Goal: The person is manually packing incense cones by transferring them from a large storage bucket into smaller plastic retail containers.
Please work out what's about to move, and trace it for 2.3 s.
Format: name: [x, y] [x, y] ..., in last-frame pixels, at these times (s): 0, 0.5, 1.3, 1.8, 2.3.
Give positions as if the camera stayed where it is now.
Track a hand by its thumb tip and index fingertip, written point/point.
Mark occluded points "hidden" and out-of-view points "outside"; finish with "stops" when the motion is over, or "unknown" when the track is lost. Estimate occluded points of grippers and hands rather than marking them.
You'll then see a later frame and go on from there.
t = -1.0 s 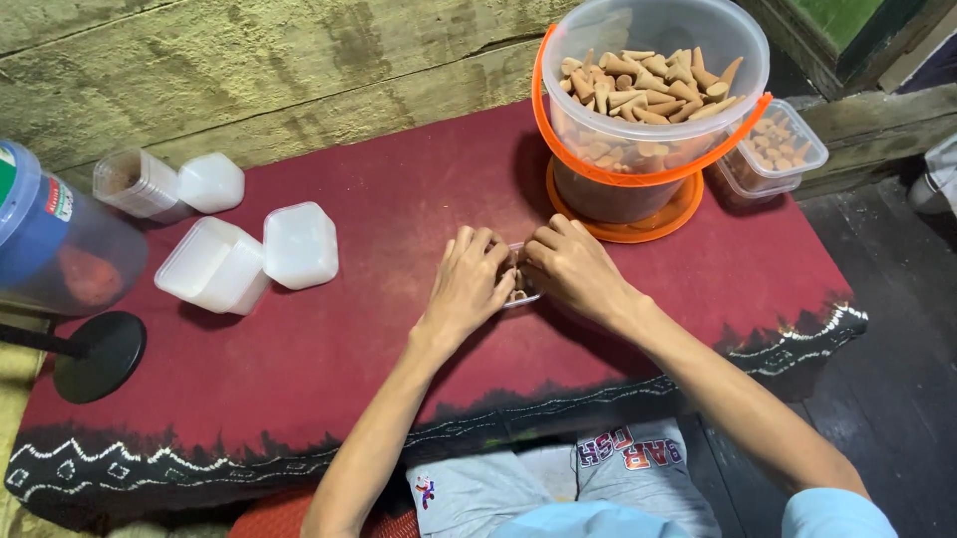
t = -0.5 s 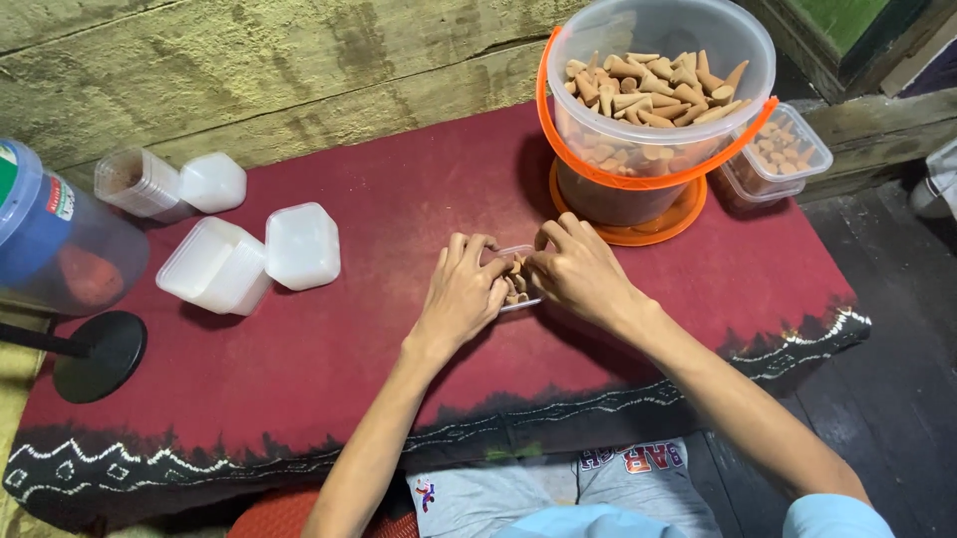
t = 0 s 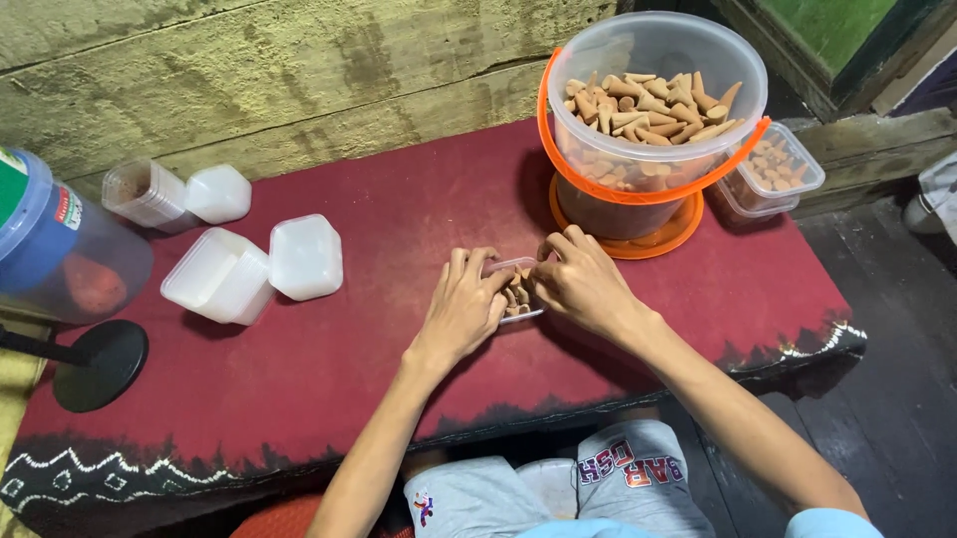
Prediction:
left hand: [496, 298]/[510, 280] [491, 295]/[508, 274] [473, 204]/[505, 187] [573, 75]/[587, 69] [600, 68]/[609, 65]
right hand: [537, 281]/[542, 279] [539, 277]/[547, 273] [651, 141]/[646, 128] [691, 52]/[684, 51] [683, 70]/[673, 68]

